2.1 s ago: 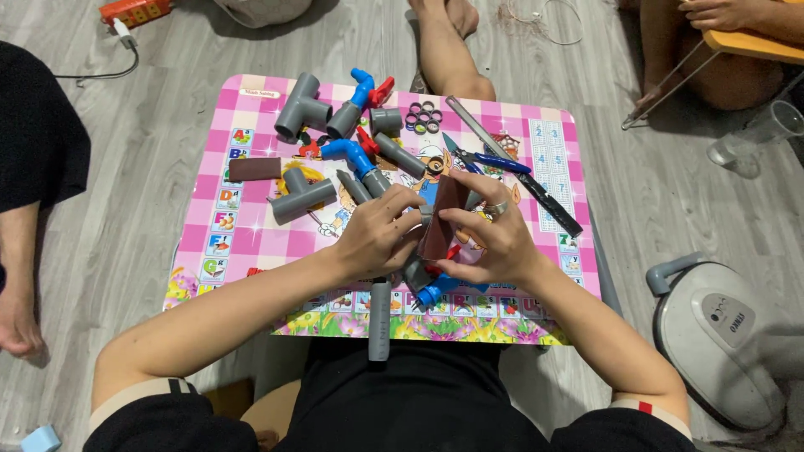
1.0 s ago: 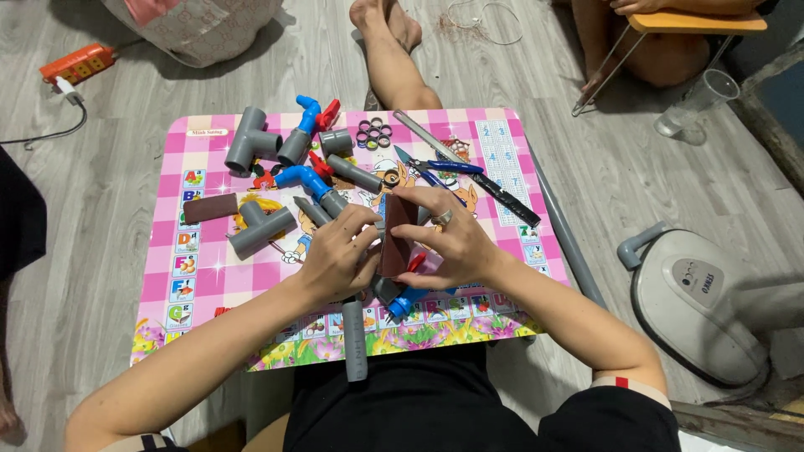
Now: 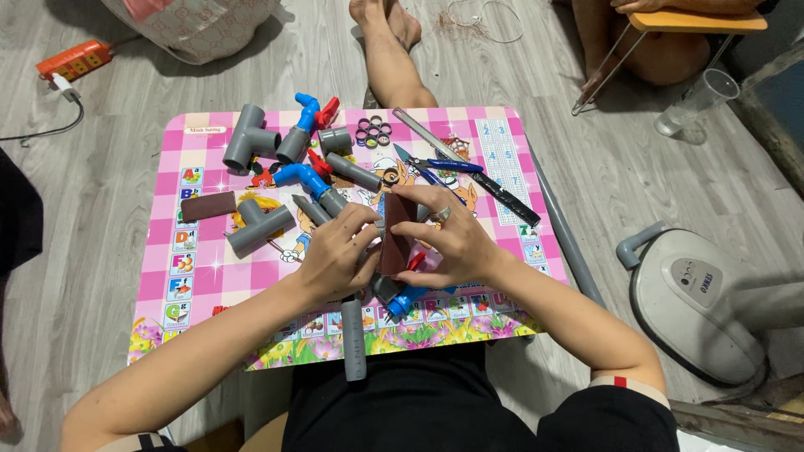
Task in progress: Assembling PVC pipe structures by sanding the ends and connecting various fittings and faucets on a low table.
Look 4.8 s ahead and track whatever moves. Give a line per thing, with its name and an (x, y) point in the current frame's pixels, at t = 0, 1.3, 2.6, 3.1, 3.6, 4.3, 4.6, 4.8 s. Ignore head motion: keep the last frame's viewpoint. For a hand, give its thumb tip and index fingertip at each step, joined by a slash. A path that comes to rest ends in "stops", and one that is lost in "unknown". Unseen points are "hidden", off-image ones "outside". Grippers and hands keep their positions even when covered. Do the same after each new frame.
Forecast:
folded brown sandpaper: (397, 235) (388, 251) (395, 249) (407, 213) (403, 222) (401, 227) stops
right hand: (391, 273)/(389, 230) (387, 293)/(379, 250) (391, 283)/(384, 248) (399, 253)/(405, 207) (396, 261)/(397, 214) (396, 266)/(395, 219) stops

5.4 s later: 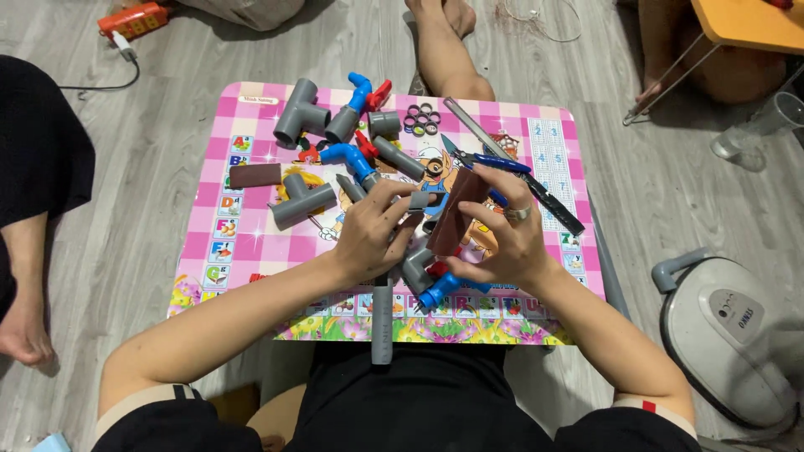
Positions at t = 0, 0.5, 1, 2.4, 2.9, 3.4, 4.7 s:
folded brown sandpaper: (456, 212) (440, 222) (440, 222) (443, 223) (445, 226) stops
small slotted grey PVC piece: (421, 203) (421, 210) (422, 211) (425, 219) (425, 224) (421, 226) (421, 218)
left hand: (423, 212)/(422, 203) (422, 216)/(424, 216) (423, 218)/(421, 220) (427, 224)/(413, 234) (427, 225)/(422, 232) stops
right hand: (440, 252)/(459, 204) (430, 256)/(435, 216) (429, 253)/(434, 213) (429, 258)/(440, 216) (430, 252)/(438, 219) (429, 262)/(430, 230) (431, 264)/(434, 222)

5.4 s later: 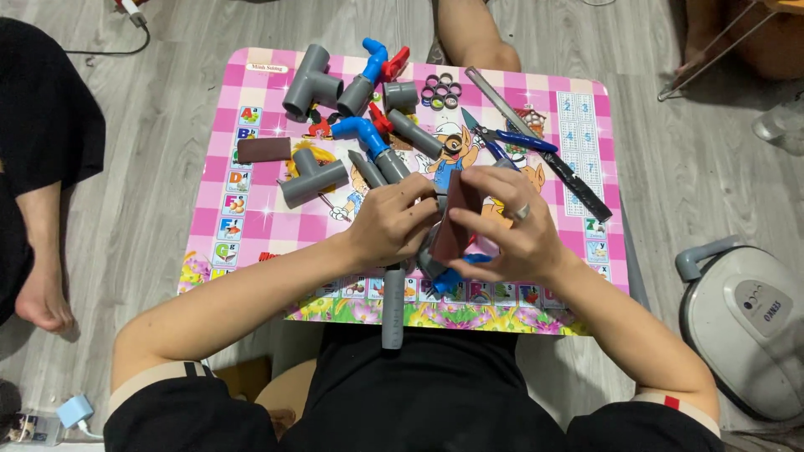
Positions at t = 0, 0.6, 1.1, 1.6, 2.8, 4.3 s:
right hand: (443, 253)/(447, 214) (453, 249)/(461, 198) (443, 254)/(441, 218) (447, 245)/(454, 203) (445, 263)/(443, 232) (449, 253)/(449, 214)

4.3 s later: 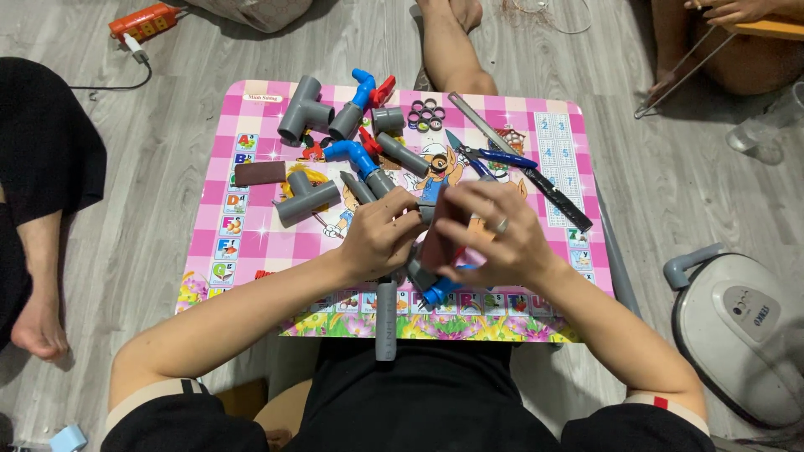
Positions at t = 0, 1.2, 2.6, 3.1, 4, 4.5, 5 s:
folded brown sandpaper: (443, 229) (446, 213) (442, 214) (445, 211) (452, 205) (448, 210) (452, 215)
small slotted grey PVC piece: (425, 211) (423, 213) (419, 213) (420, 210) (426, 216) (428, 207) (417, 193)
left hand: (427, 218)/(422, 227) (426, 221)/(418, 226) (421, 231)/(412, 228) (422, 250)/(417, 229) (421, 237)/(418, 237) (418, 226)/(419, 218) (411, 206)/(416, 202)
right hand: (435, 262)/(432, 224) (439, 249)/(425, 231) (436, 250)/(428, 226) (440, 242)/(435, 219) (440, 239)/(449, 197) (450, 220)/(444, 195) (469, 211)/(456, 206)

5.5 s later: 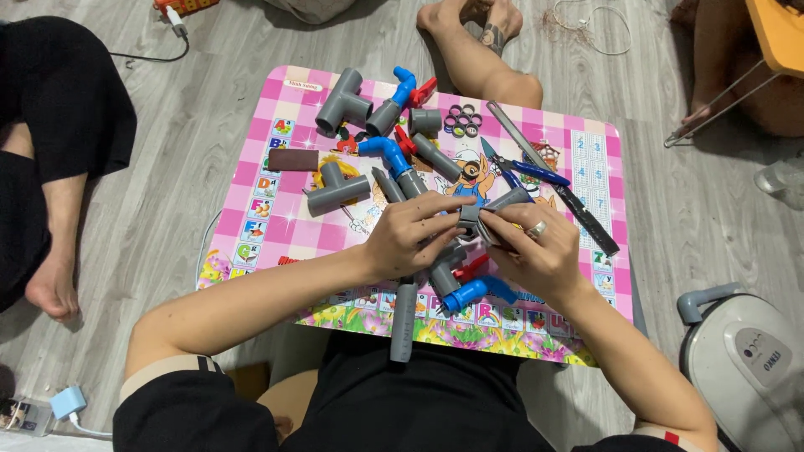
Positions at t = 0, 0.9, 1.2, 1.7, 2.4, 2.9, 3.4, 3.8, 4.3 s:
folded brown sandpaper: (492, 234) (492, 238) (491, 237) (477, 235) (462, 245) (478, 222) (454, 239) (473, 226) (473, 228)
left hand: (464, 226)/(471, 220) (464, 232)/(465, 231) (466, 237)/(473, 217) (470, 235)/(486, 217) (471, 239)/(483, 221) (460, 222)/(468, 204) (467, 234)/(474, 221) (457, 227)/(469, 212) (461, 228)/(468, 214)
right hand: (485, 230)/(483, 215) (490, 236)/(484, 231) (490, 237)/(485, 231) (498, 231)/(483, 234) (478, 251)/(468, 243) (526, 216)/(492, 211) (490, 231)/(465, 232) (505, 220)/(484, 215) (513, 217)/(485, 216)

